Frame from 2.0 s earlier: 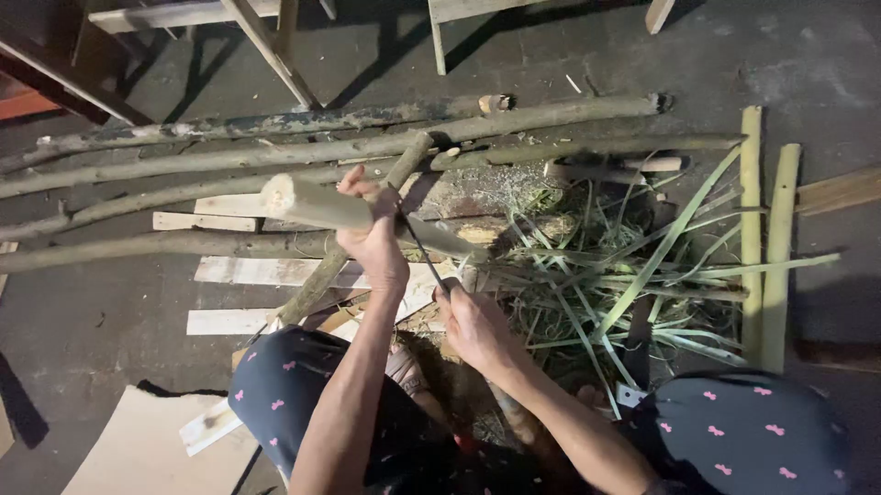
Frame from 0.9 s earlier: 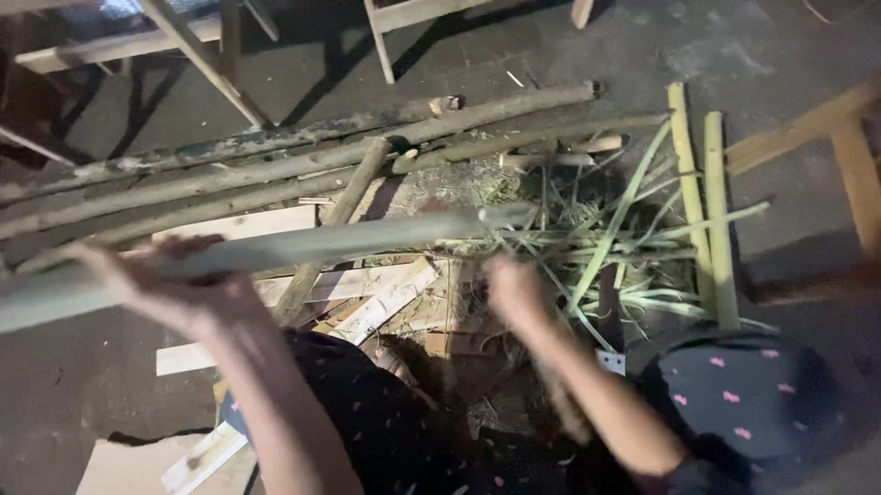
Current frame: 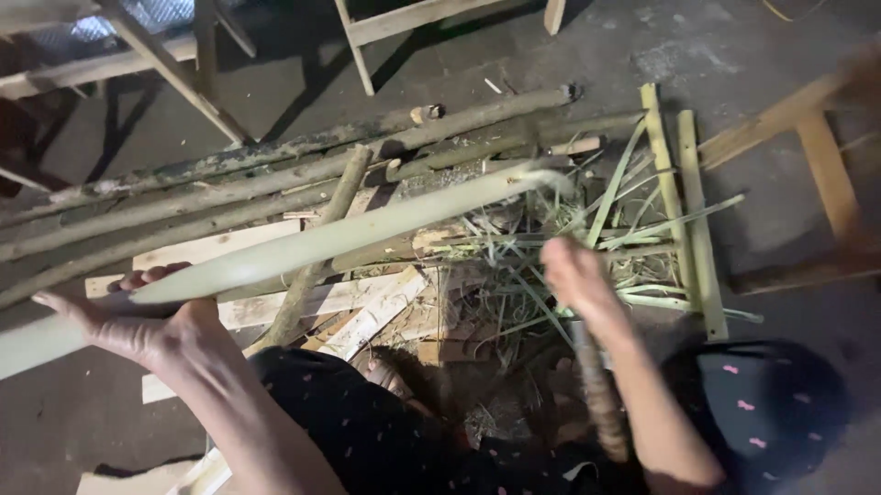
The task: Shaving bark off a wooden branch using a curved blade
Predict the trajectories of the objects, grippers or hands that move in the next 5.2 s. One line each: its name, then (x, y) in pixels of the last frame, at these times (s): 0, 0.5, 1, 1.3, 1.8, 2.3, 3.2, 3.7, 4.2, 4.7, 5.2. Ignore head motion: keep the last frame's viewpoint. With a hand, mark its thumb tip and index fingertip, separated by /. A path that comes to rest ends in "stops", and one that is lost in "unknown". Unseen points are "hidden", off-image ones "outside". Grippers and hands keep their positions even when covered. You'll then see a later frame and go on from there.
pale peeled wooden branch: (275, 256) (262, 265) (262, 267) (262, 269) (260, 266) (264, 264) (237, 258) (252, 255) (249, 263) (261, 257) (261, 256)
curved blade with wooden handle: (573, 305) (559, 296) (553, 298) (583, 297) (525, 326) (538, 307) (611, 304) (548, 307) (556, 305) (489, 333) (554, 303)
left hand: (40, 286)/(76, 263) (37, 293)/(62, 272) (50, 282)/(69, 267) (37, 284)/(61, 253) (40, 285)/(57, 262) (33, 284)/(102, 291) outside (42, 263)/(76, 247) (32, 273)/(61, 263) (73, 244)/(105, 248) (69, 249)/(107, 242)
right hand: (555, 242)/(546, 266) (536, 246)/(537, 258) (521, 255)/(545, 194) (565, 241)/(573, 194) (496, 276)/(486, 229) (528, 249)/(484, 241) (597, 232)/(578, 217) (513, 266)/(512, 255) (526, 254)/(522, 253) (451, 319)/(467, 251) (527, 258)/(525, 256)

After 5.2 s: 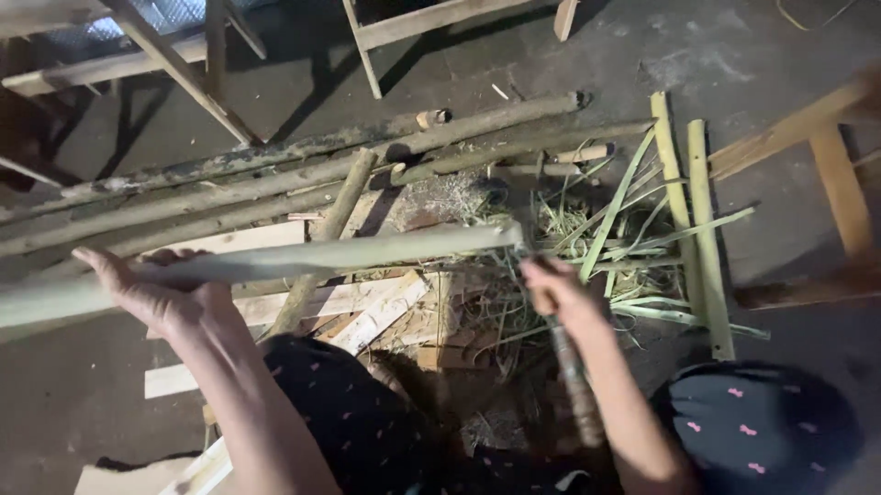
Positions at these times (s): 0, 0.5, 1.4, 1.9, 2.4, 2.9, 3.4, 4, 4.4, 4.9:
pale peeled wooden branch: (262, 263) (275, 267) (248, 268) (282, 240) (317, 237) (351, 261) (328, 274) (328, 278) (326, 281) (321, 288)
curved blade with wooden handle: (552, 316) (583, 314) (608, 307) (591, 316) (544, 338) (467, 351) (449, 356) (429, 362) (450, 350) (421, 368)
left hand: (74, 252)/(110, 245) (77, 254)/(111, 266) (51, 266)/(63, 255) (229, 208)/(230, 218) (236, 197)/(223, 174) (286, 217)/(252, 227) (266, 237)/(242, 259) (279, 247)/(244, 262) (259, 252)/(235, 267) (243, 263)/(220, 280)
right hand: (526, 270)/(523, 269) (562, 271)/(566, 247) (588, 256)/(593, 259) (565, 256)/(587, 280) (504, 279)/(508, 291) (428, 321)/(438, 337) (412, 310)/(413, 322) (394, 340)/(405, 340) (419, 318)/(432, 333) (389, 350)/(406, 365)

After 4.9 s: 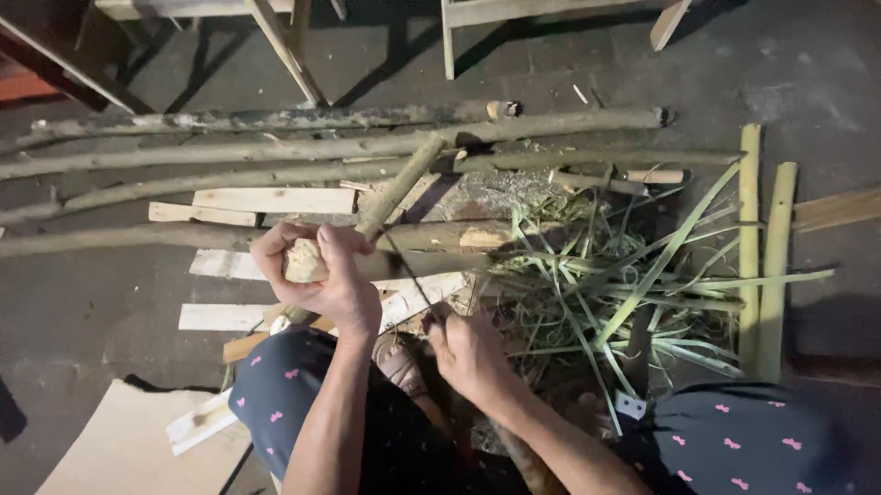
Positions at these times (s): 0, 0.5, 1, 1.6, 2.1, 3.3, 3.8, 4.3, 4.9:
pale peeled wooden branch: (392, 264) (389, 266) (394, 246) (339, 246) (361, 242) (371, 239) (373, 242) (352, 249) (413, 207)
curved blade with wooden handle: (461, 355) (494, 340) (489, 339) (527, 344) (559, 336) (623, 337) (636, 350) (608, 336) (593, 346)
left hand: (322, 224)/(298, 237) (314, 224)/(295, 239) (398, 213)/(359, 202) (234, 213)/(273, 238) (231, 200)/(255, 212) (166, 228)/(210, 207) (164, 220)/(211, 207) (123, 256)/(188, 226) (415, 176)/(391, 175)
right hand: (433, 331)/(446, 348) (460, 297)/(468, 314) (473, 307)/(472, 311) (499, 304)/(496, 308) (542, 280)/(535, 283) (629, 274)/(628, 262) (619, 270)/(640, 239) (598, 267)/(587, 257) (563, 285)/(567, 289)

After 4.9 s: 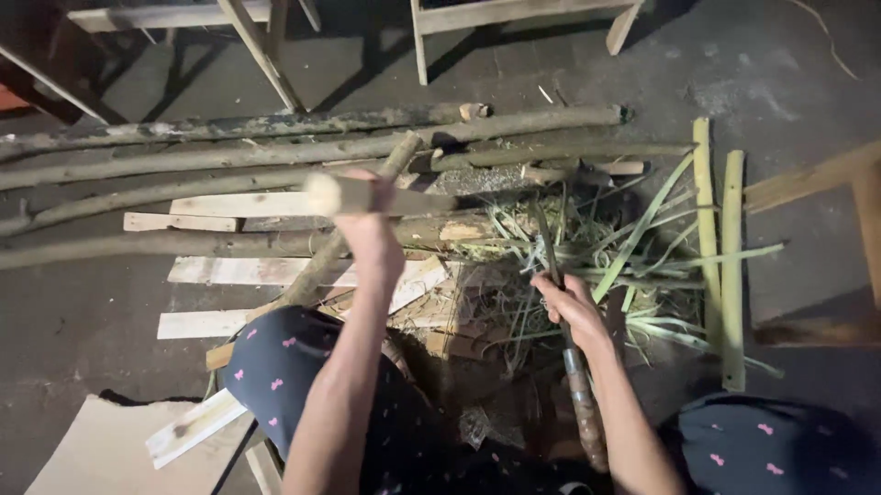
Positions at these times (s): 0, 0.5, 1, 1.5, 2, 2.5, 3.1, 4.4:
pale peeled wooden branch: (392, 201) (471, 237) (488, 230) (492, 230) (484, 217) (423, 197) (380, 216) (383, 217)
curved blade with wooden handle: (566, 333) (567, 344) (557, 338) (559, 335) (553, 319) (514, 297) (499, 329) (461, 322)
left hand: (393, 172)/(371, 171) (507, 235)/(496, 218) (514, 244)/(512, 224) (514, 244)/(507, 232) (510, 235)/(500, 217) (437, 199)/(432, 150) (334, 213)/(343, 207) (331, 226)/(339, 218)
right hand: (535, 277)/(539, 281) (542, 262)/(555, 313) (525, 306)/(532, 316) (527, 305)/(528, 314) (516, 278)/(526, 300) (478, 247)/(485, 182) (462, 277)/(462, 305) (416, 280)/(414, 285)

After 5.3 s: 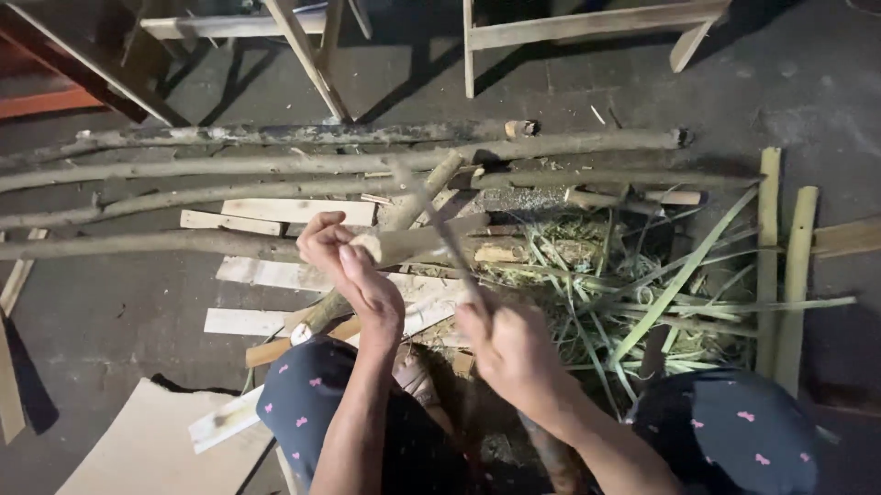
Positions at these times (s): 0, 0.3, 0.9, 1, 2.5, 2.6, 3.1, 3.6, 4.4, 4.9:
pale peeled wooden branch: (420, 239) (429, 243) (431, 246) (424, 248) (411, 242) (410, 237) (407, 243) (423, 251) (429, 248) (437, 249)
curved blade with wooden handle: (496, 344) (467, 338) (486, 348) (478, 345) (467, 357) (469, 362) (475, 330) (497, 338) (521, 355) (523, 343)
left hand: (342, 242)/(352, 235) (341, 244)/(347, 239) (356, 236)/(353, 224) (363, 222)/(348, 219) (335, 226)/(308, 211) (327, 216)/(304, 206) (323, 222)/(297, 206) (328, 245)/(366, 251) (365, 184)/(340, 177) (374, 195)/(363, 205)
right hand: (461, 312)/(459, 326) (436, 303)/(433, 290) (457, 319)/(456, 329) (451, 315)/(455, 315) (427, 309)/(441, 333) (422, 313)/(442, 329) (437, 287)/(453, 296) (470, 289)/(476, 298) (495, 322)/(498, 318) (517, 298)/(504, 298)

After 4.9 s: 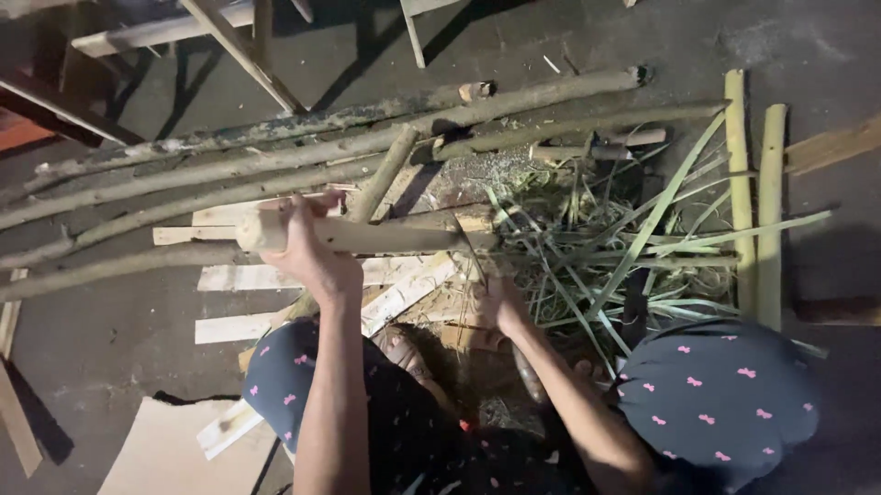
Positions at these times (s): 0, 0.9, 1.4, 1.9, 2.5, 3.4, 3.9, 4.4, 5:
curved blade with wooden handle: (502, 316) (486, 329) (492, 334) (481, 348) (481, 329) (492, 329) (482, 347) (518, 324) (505, 329)
left hand: (301, 192)/(292, 204) (323, 205)/(304, 207) (317, 206)/(310, 225) (319, 201)/(310, 219) (311, 202)/(299, 212) (317, 209)/(310, 224) (311, 213)/(294, 218) (315, 219)/(299, 224) (413, 217)/(390, 212)
right hand: (489, 272)/(478, 274) (459, 302)/(464, 314) (461, 299)/(467, 314) (444, 308)/(454, 321) (451, 307)/(456, 304) (457, 298)/(469, 313) (449, 317)/(465, 336) (499, 293)/(508, 303) (483, 307)/(487, 317)

